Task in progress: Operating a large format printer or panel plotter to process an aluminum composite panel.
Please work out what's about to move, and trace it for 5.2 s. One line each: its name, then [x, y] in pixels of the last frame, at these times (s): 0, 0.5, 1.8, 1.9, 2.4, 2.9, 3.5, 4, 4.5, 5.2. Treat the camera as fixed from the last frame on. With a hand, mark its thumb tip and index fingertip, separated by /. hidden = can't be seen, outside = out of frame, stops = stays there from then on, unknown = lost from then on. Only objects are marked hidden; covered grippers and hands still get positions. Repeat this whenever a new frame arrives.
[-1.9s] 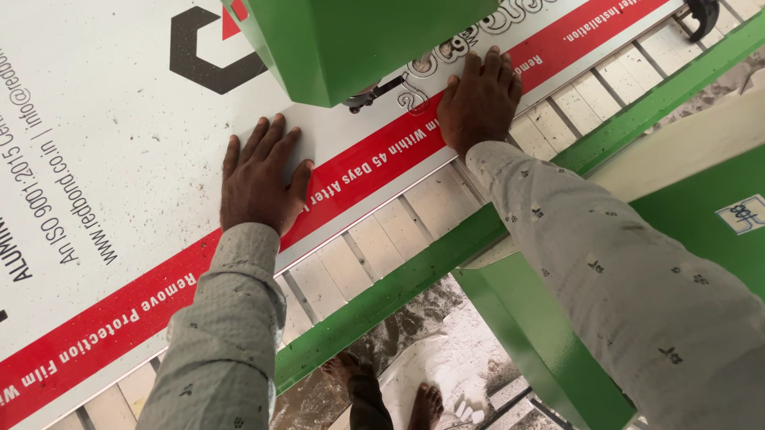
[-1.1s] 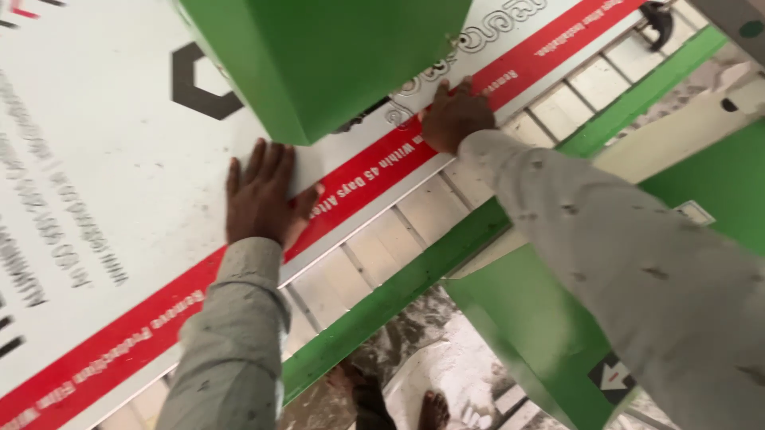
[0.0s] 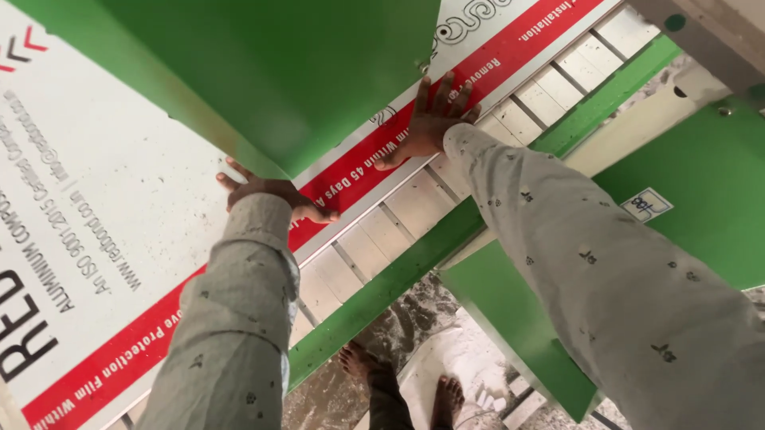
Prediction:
left hand: [333, 225]/[279, 156] [327, 226]/[275, 162] [321, 224]/[248, 139] stops
right hand: [384, 171]/[428, 80] [380, 172]/[422, 81] [378, 177]/[417, 81] stops

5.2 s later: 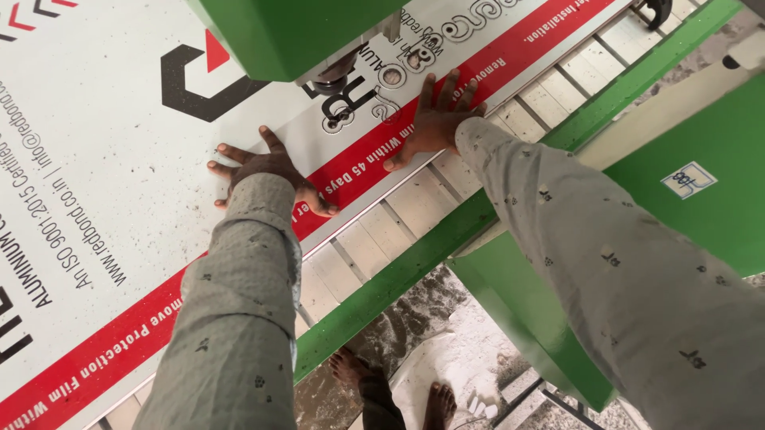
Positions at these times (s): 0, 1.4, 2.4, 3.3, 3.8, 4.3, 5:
left hand: [333, 214]/[260, 128] [320, 229]/[253, 143] [313, 228]/[248, 135] stops

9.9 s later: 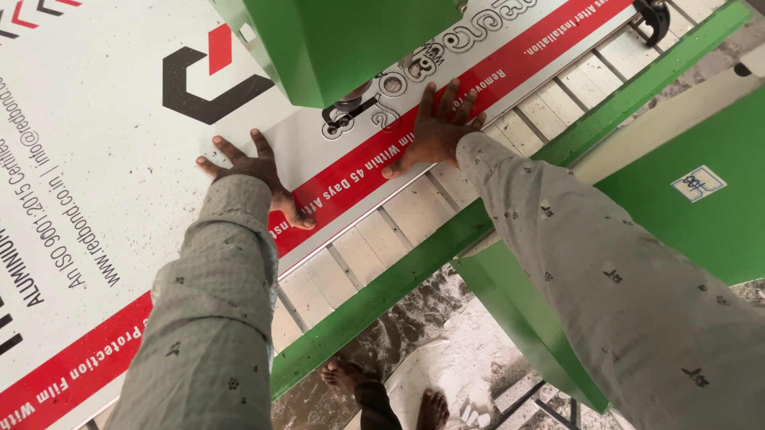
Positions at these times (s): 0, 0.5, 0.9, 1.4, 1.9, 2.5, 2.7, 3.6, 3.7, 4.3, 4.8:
right hand: [389, 179]/[432, 85] [392, 178]/[434, 84] [393, 179]/[433, 85] [393, 179]/[435, 84] [393, 180]/[435, 84] [391, 192]/[433, 111] [387, 189]/[427, 106] [391, 186]/[421, 111] [393, 186]/[420, 117] [390, 192]/[433, 114] [386, 189]/[430, 108]

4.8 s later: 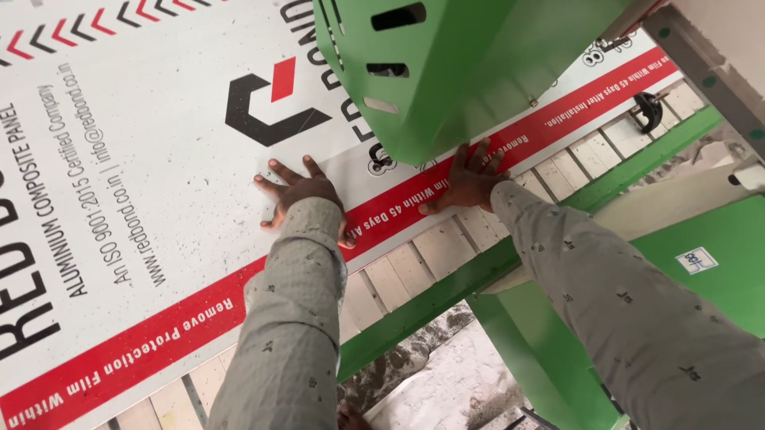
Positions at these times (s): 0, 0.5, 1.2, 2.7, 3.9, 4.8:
right hand: [423, 215]/[466, 146] [423, 215]/[462, 148] [421, 213]/[427, 173] [424, 211]/[457, 145] [424, 212]/[466, 142] [423, 212]/[467, 141]

